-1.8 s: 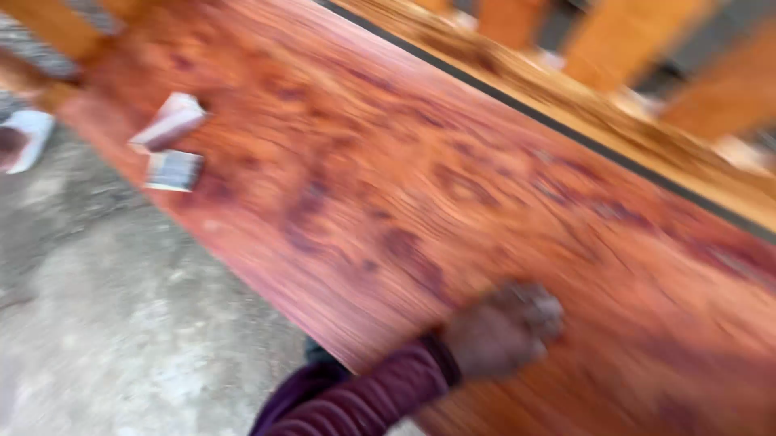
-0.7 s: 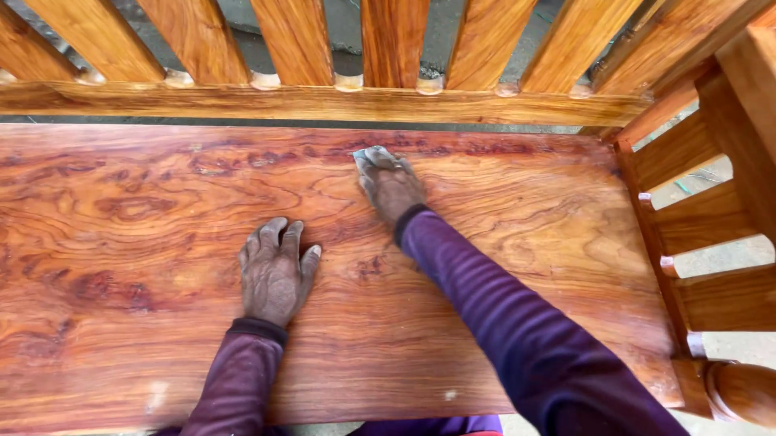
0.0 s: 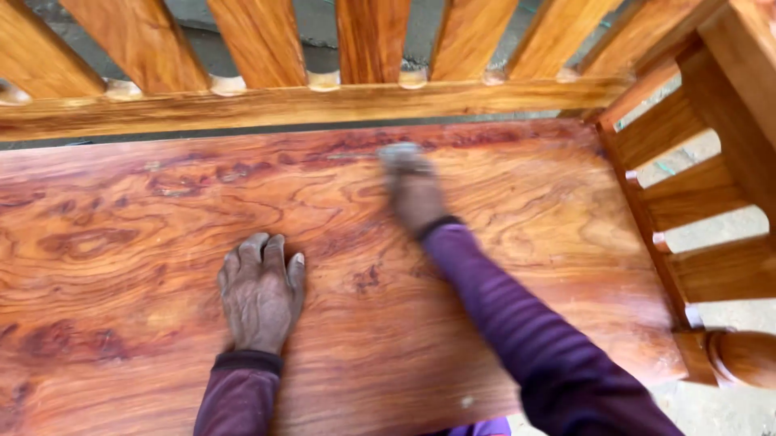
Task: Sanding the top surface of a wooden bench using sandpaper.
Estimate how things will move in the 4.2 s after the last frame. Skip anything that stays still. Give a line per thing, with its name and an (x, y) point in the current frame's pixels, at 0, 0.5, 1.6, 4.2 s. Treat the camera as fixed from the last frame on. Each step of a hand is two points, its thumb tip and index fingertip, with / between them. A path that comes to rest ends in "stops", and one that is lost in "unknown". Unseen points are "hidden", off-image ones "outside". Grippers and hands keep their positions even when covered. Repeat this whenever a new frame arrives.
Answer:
folded gray sandpaper strip: (400, 157) (572, 140) hidden hidden
left hand: (300, 255)/(278, 235) (294, 256)/(279, 244) (285, 255)/(272, 251) (289, 241)/(283, 242)
right hand: (390, 170)/(395, 161) (523, 157)/(551, 166) unknown

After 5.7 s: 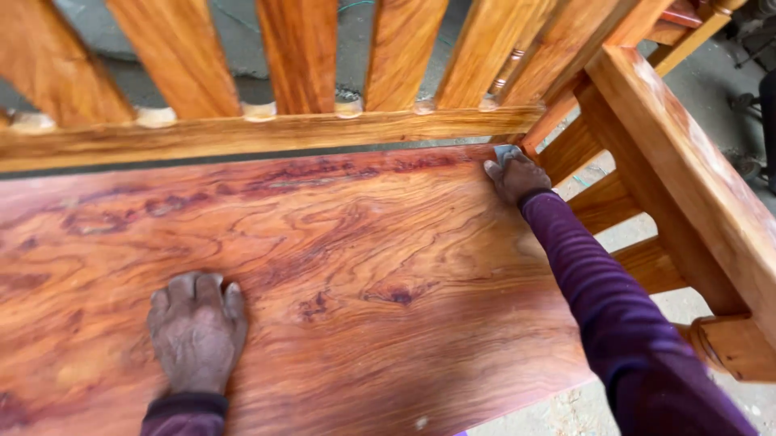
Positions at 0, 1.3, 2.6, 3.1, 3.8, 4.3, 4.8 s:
folded gray sandpaper strip: (507, 155) (345, 162) (496, 148) (369, 157) (385, 157) (504, 151) (450, 186)
left hand: (233, 282)/(214, 279) (231, 283)/(209, 283) (242, 299)/(222, 294) (243, 297)/(220, 292) (245, 289)/(222, 290) (241, 287)/(217, 287) (235, 287)/(213, 286)
right hand: (482, 163)/(494, 154) (322, 197)/(344, 158) (450, 158)/(479, 160) (332, 176)/(352, 147) (356, 196)/(383, 153) (457, 168)/(482, 150) (421, 228)/(457, 196)

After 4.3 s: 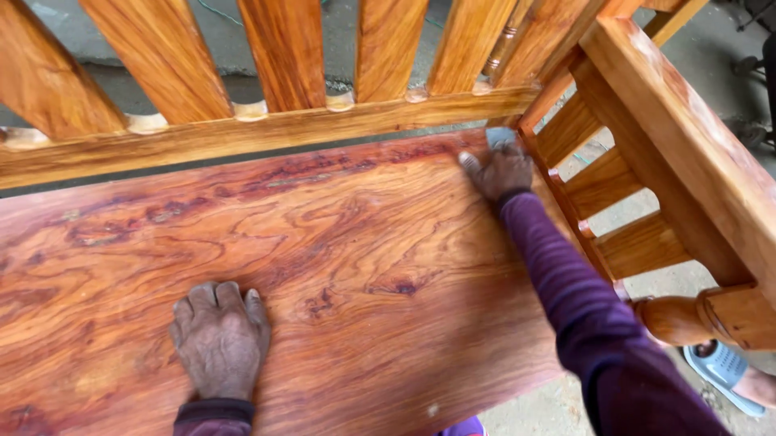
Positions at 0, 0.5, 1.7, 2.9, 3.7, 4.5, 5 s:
folded gray sandpaper strip: (502, 140) (450, 180) (476, 182) (364, 181) (318, 230) (297, 275) (535, 198)
left hand: (252, 297)/(228, 299) (246, 297)/(224, 297) (244, 301)/(222, 301) (253, 297)/(235, 296) (244, 297)/(233, 298) (225, 298)/(216, 300) (236, 301)/(229, 301)
right hand: (456, 162)/(480, 141) (425, 225)/(459, 190) (445, 222)/(479, 181) (329, 226)/(355, 212) (307, 275)/(323, 227) (298, 333)/(312, 285) (514, 220)/(538, 197)

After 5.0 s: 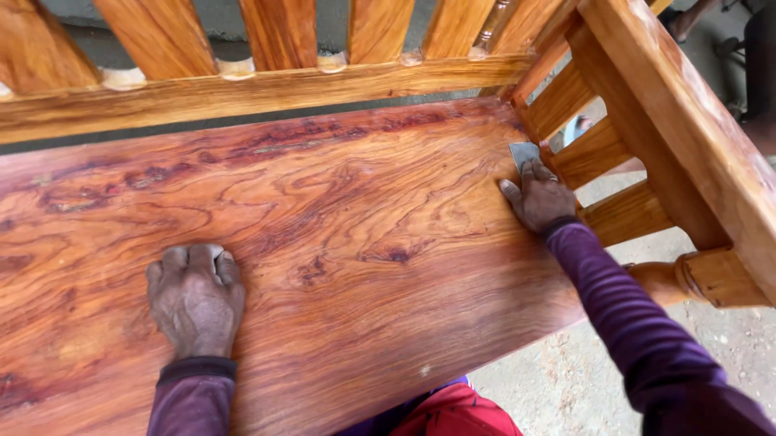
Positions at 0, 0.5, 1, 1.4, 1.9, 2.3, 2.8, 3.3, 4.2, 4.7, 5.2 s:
folded gray sandpaper strip: (525, 157) (363, 230) (492, 193) (418, 236) (453, 222) (471, 215) (335, 284) (559, 222) (558, 215) (261, 384) (334, 338)
left hand: (225, 254)/(217, 254) (214, 256)/(207, 258) (219, 258)/(211, 262) (208, 264)/(208, 261) (211, 258)/(209, 261) (209, 262)/(209, 260) (209, 268)/(204, 267) (207, 272)/(206, 269) (209, 266)/(210, 261) (179, 280)/(186, 278) (400, 347)/(380, 331)
right hand: (503, 180)/(528, 157) (362, 285)/(372, 234) (462, 238)/(495, 202) (407, 304)/(433, 242) (417, 307)/(446, 241) (456, 282)/(480, 230) (316, 387)/(355, 299) (529, 270)/(559, 230) (519, 254)/(560, 225) outside/(297, 381) (483, 315)/(471, 288)

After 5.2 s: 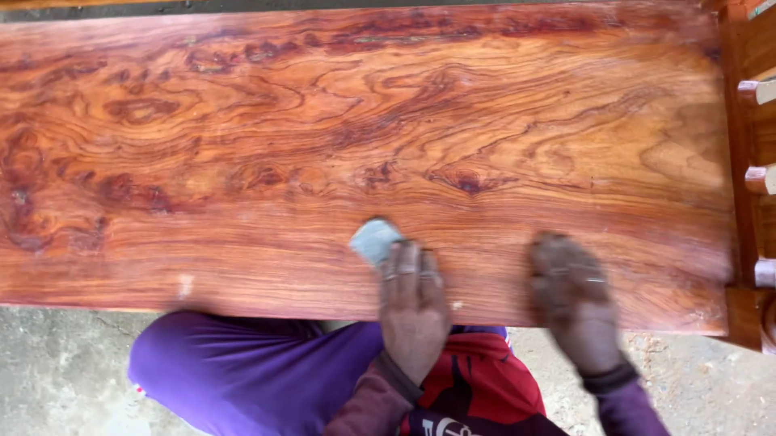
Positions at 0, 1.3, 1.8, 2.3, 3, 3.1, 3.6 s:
folded gray sandpaper strip: (378, 245) (274, 153) (483, 151) (212, 145) (165, 166) (235, 157) (363, 171)
left hand: (438, 275)/(423, 253) (281, 169)/(282, 156) (473, 186)/(477, 166) (208, 154)/(224, 151) (172, 183)/(175, 180) (230, 173)/(243, 169) (356, 188)/(325, 174)
right hand: (543, 279)/(542, 247) (585, 122)/(627, 83) (586, 118)/(627, 83) (582, 120)/(622, 91) (584, 123)/(621, 99) stops

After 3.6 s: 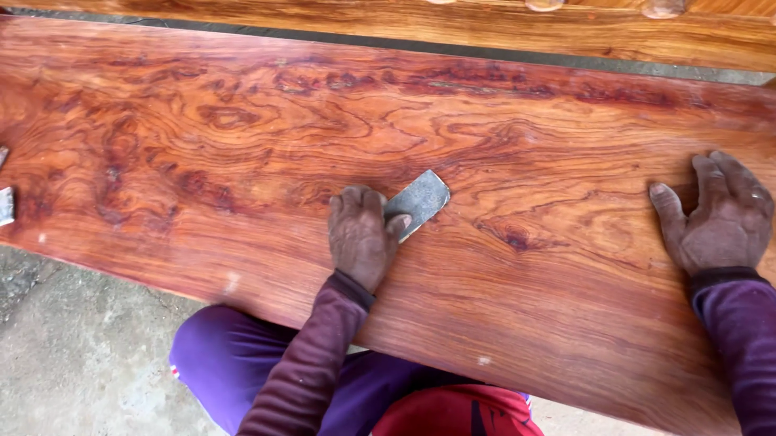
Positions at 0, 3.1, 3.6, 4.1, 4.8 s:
folded gray sandpaper strip: (417, 203) (192, 190) (468, 265) (282, 207) (201, 229)
left hand: (407, 218)/(381, 200) (254, 199)/(193, 188) (519, 357)/(465, 274) (358, 242)/(283, 207) (266, 241)/(205, 212)

